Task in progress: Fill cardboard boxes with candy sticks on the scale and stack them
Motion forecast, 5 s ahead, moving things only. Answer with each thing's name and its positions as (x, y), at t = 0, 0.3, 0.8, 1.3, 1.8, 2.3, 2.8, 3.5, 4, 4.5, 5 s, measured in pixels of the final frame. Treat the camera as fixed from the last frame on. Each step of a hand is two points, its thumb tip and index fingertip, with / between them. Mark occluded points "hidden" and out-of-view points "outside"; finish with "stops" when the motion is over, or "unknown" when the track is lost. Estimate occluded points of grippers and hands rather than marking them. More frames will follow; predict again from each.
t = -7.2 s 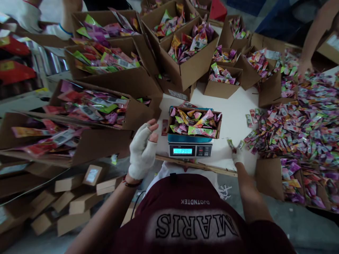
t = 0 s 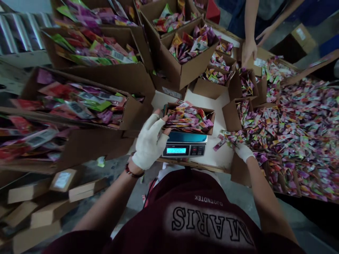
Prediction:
small cardboard box of candy sticks: (189, 120) (189, 120) (203, 107) (210, 90) (214, 65) (230, 57) stops
small cardboard box of candy sticks: (238, 116) (238, 116) (238, 116) (238, 116) (234, 112) (233, 114) (186, 122) (187, 119) stops
left hand: (168, 130)/(169, 118) (168, 131)/(163, 115) unknown
right hand: (234, 147)/(234, 146) (231, 146)/(232, 139) (212, 121)/(204, 118) (214, 100)/(210, 99) (233, 104)/(238, 99) (240, 125)/(238, 124) (198, 135)/(193, 134) (191, 123)/(190, 117) (219, 120)/(218, 119) (215, 143)/(217, 142) (211, 125)/(201, 116)

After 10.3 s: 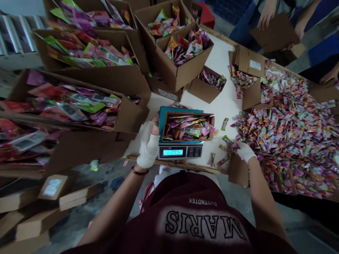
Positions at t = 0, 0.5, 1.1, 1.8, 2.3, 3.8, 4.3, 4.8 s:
small cardboard box of candy sticks: (189, 128) (189, 128) (198, 116) (203, 91) stops
small cardboard box of candy sticks: (254, 95) (254, 95) (254, 95) (254, 95) (244, 105) (188, 124) stops
right hand: (233, 148)/(233, 146) (234, 137)/(226, 134) (209, 128)/(203, 129) (231, 86)/(232, 82) (254, 102)/(253, 101) (215, 151)/(210, 151) (192, 131)/(189, 108) (193, 124)/(194, 123)

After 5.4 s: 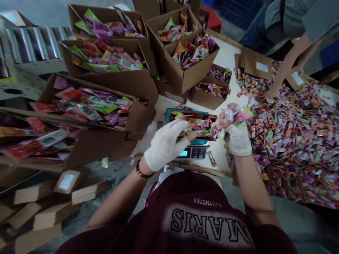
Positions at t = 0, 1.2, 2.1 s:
small cardboard box of candy sticks: (194, 125) (192, 126) (219, 97)
handful of candy stick packets: (234, 116) (251, 129) hidden
left hand: (194, 135)/(192, 130) (171, 128)/(167, 117) (193, 107)/(192, 108)
right hand: (219, 120)/(223, 111) (239, 132)/(246, 125) (229, 110)/(227, 111)

